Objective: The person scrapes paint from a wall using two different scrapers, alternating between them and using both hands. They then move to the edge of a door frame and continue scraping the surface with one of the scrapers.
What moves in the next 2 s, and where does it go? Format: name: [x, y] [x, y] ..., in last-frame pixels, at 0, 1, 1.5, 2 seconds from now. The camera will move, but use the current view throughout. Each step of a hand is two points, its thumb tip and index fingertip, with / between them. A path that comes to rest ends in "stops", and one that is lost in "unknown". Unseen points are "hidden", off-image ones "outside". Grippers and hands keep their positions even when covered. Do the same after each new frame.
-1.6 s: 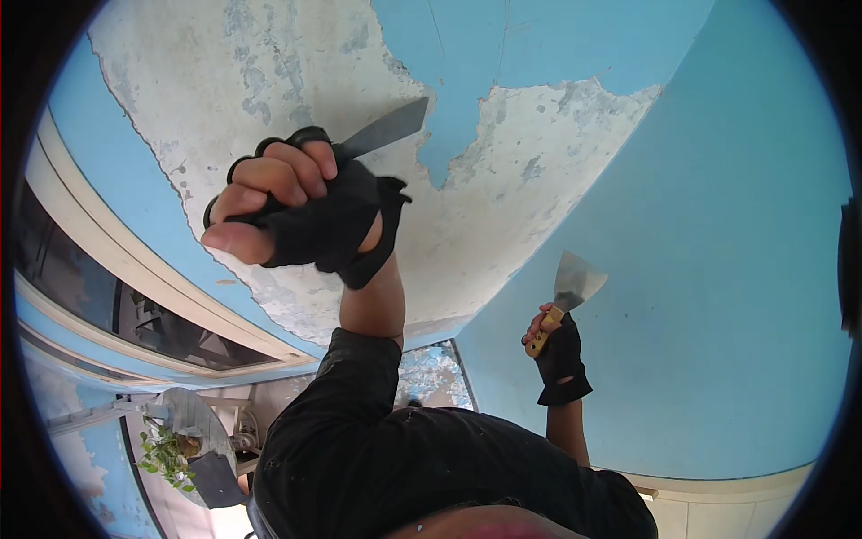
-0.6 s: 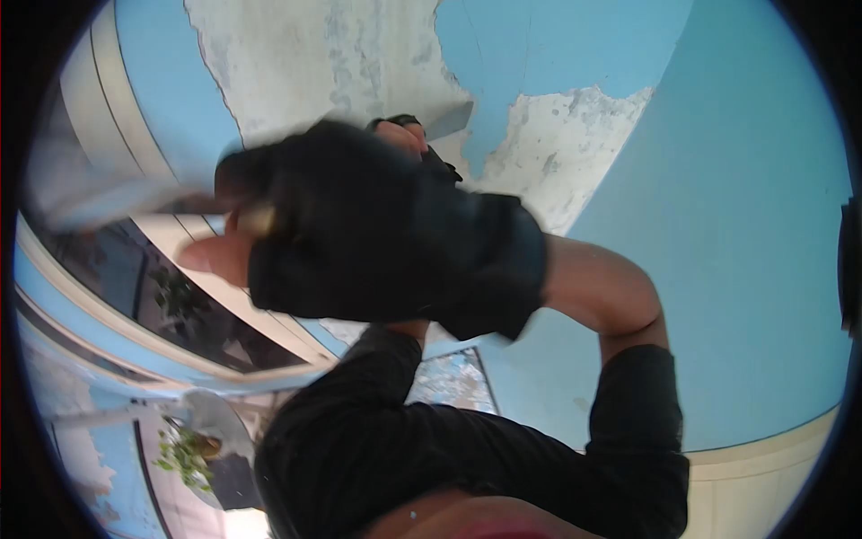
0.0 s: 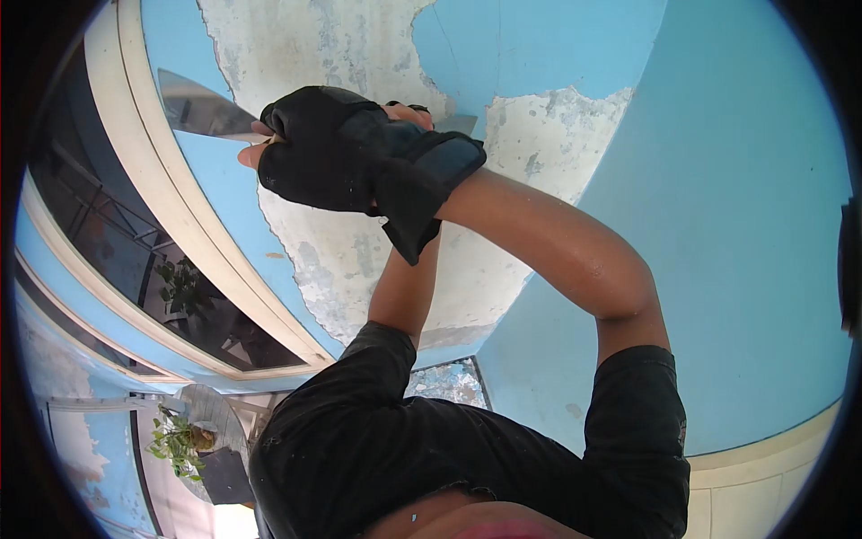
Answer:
narrow metal scraper: [447, 125] [379, 43] [402, 33] [419, 26]
wide scraper with yellow handle: [242, 128] [541, 35] [593, 87] [620, 122]
left hand: [356, 148]/[382, 157] [251, 12]/[320, 31] unknown
right hand: [250, 164]/[280, 159] outside unknown

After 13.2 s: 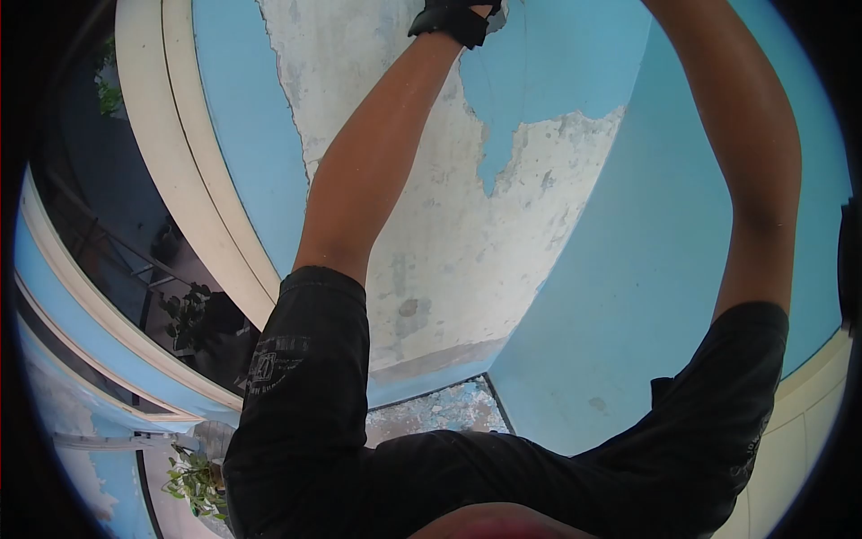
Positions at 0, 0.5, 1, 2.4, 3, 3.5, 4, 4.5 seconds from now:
wide scraper with yellow handle: hidden hidden hidden [532, 377] [518, 447] [504, 470] [514, 479] [539, 463]

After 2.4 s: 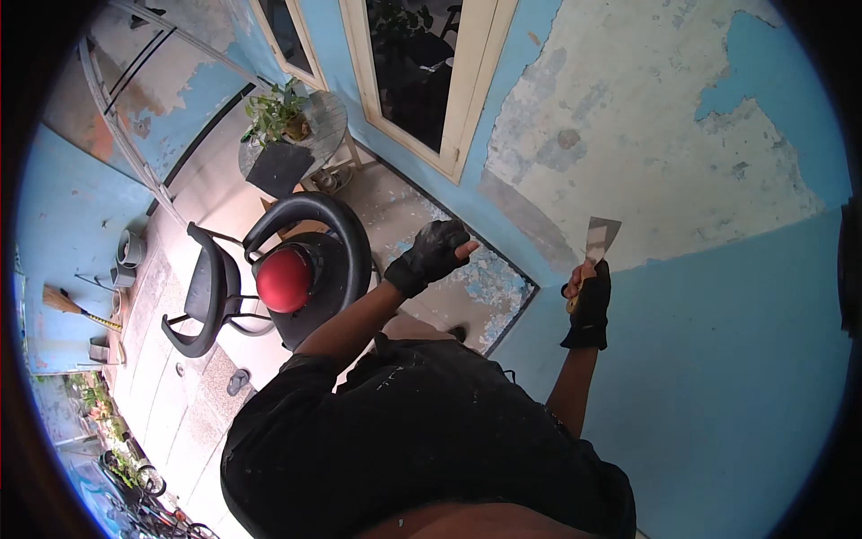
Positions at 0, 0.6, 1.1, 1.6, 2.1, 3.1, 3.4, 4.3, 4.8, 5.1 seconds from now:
wide scraper with yellow handle: [591, 261] [521, 284] [490, 283] [485, 299] [512, 320] [614, 333] [596, 353] [517, 443] [534, 435] [561, 386]
left hand: [477, 246]/[457, 250] [411, 264]/[396, 261] [379, 263]/[371, 257] [385, 266]/[381, 261] [432, 273]/[439, 266] [577, 292]/[585, 291] [588, 307]/[592, 305] [535, 417]/[538, 417] [545, 391]/[549, 390] [563, 343]/[565, 342]
right hand: [590, 259]/[587, 270] [523, 282]/[514, 296] [492, 280]/[484, 295] [488, 296]/[479, 308] [515, 317]/[508, 327] [612, 332]/[606, 338] [595, 351]/[589, 353] [509, 436]/[511, 434] [528, 433]/[521, 433] [561, 389]/[548, 389]

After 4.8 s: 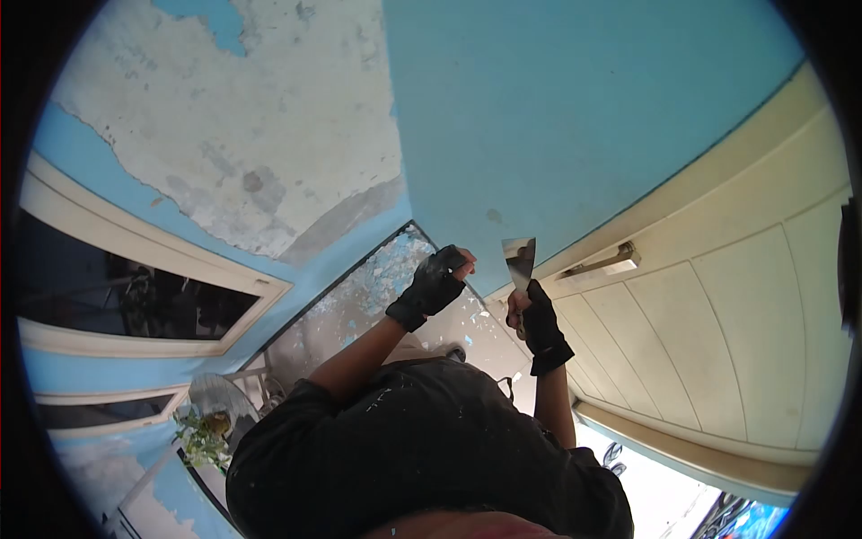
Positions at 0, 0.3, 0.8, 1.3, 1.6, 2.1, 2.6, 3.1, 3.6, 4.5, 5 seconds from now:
narrow metal scraper: hidden hidden hidden [271, 97] [284, 79] [299, 55] [285, 62] [283, 61] [277, 64] [256, 55] [272, 32]
wide scraper with yellow handle: [520, 284] [471, 248] [392, 175] [371, 144] [372, 127] [394, 116] [397, 127] [380, 136] [393, 70] [377, 78] [404, 67]
left hand: [468, 270]/[470, 264] [424, 242]/[424, 238] [337, 154]/[337, 157] [284, 132]/[288, 123] [322, 120]/[316, 103] [344, 84]/[336, 75] [332, 84]/[324, 80] [335, 74]/[329, 71] [329, 79]/[325, 73] [311, 69]/[309, 66] [331, 42]/[325, 36]
right hand: [515, 291]/[515, 298] [474, 250]/[472, 263] [390, 178]/[396, 168] [366, 145]/[374, 137] [369, 129]/[375, 121] [390, 117]/[392, 112] [396, 127]/[393, 123] [377, 136]/[379, 129] [382, 59]/[383, 62] [387, 66]/[369, 75] [413, 54]/[395, 64]

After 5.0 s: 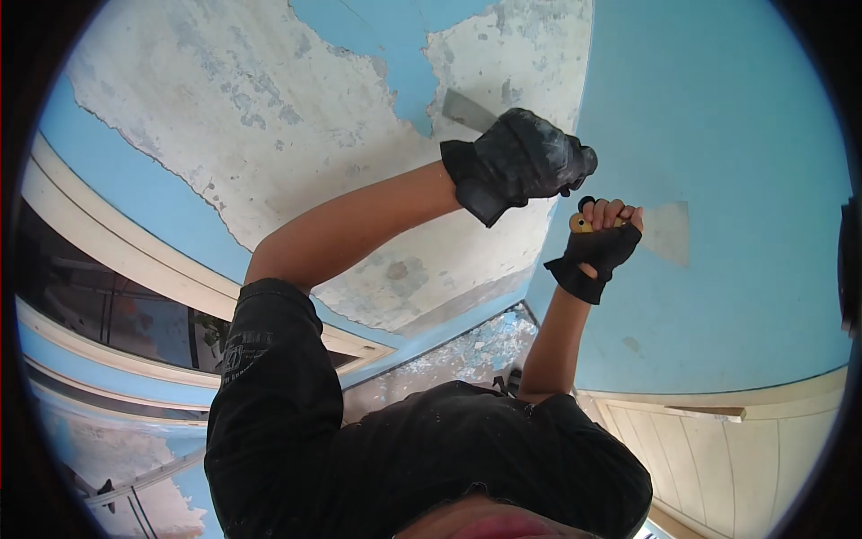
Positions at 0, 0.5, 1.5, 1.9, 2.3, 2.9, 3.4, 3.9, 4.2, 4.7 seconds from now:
narrow metal scraper: [485, 123] [491, 81] [518, 47] [495, 56] [486, 58] [494, 52] stops
wide scraper with yellow handle: [633, 225] [660, 151] [654, 104] [658, 121] [661, 129] [622, 187] [626, 203] [616, 210] [618, 200] [614, 202]
left hand: [569, 173]/[566, 164] [590, 98]/[583, 89] [614, 110]/[604, 102] [554, 129]/[552, 122] [522, 131]/[523, 126] [546, 130]/[546, 121] [550, 134]/[551, 128] [547, 138]/[548, 130] [544, 136]/[544, 130] [536, 137]/[537, 129]
right hand: [643, 210]/[625, 219] [655, 129]/[642, 147] [643, 94]/[634, 107] [647, 109]/[635, 124] [655, 113]/[639, 126] [629, 176]/[605, 169] [636, 196]/[610, 171] [625, 205]/[604, 176] [629, 198]/[603, 169] [615, 191]/[585, 171]

